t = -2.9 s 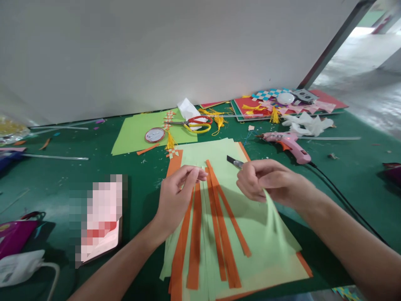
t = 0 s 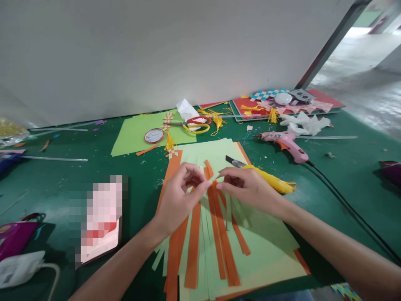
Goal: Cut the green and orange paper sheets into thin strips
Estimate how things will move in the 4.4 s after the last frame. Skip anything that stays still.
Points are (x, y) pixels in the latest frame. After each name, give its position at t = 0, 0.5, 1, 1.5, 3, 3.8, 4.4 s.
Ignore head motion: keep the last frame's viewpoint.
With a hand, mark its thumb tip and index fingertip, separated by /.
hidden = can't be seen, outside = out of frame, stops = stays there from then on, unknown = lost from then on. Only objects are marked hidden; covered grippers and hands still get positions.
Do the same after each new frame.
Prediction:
light green paper strip: (185, 211) (196, 209) (231, 168) (241, 176) (224, 203) (220, 219) (217, 220)
left hand: (206, 180)/(201, 179) (217, 191)/(214, 185) (214, 184)/(215, 187) (209, 183)/(209, 187) (210, 187)/(212, 165) (216, 185)/(219, 170) (220, 189)/(222, 175)
right hand: (219, 184)/(216, 184) (222, 177)/(226, 186) (263, 136)/(262, 145) (264, 148)/(263, 160) (212, 188)/(226, 195) (218, 189)/(224, 188) (220, 186)/(225, 188)

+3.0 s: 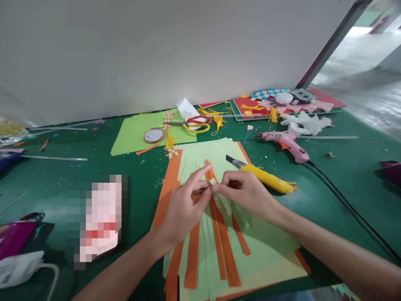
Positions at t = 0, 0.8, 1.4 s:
light green paper strip: (224, 203) (221, 219) (218, 220)
left hand: (211, 187)/(212, 164) (217, 185)/(219, 170) (220, 189)/(223, 175)
right hand: (213, 188)/(226, 195) (219, 188)/(224, 188) (221, 186)/(226, 188)

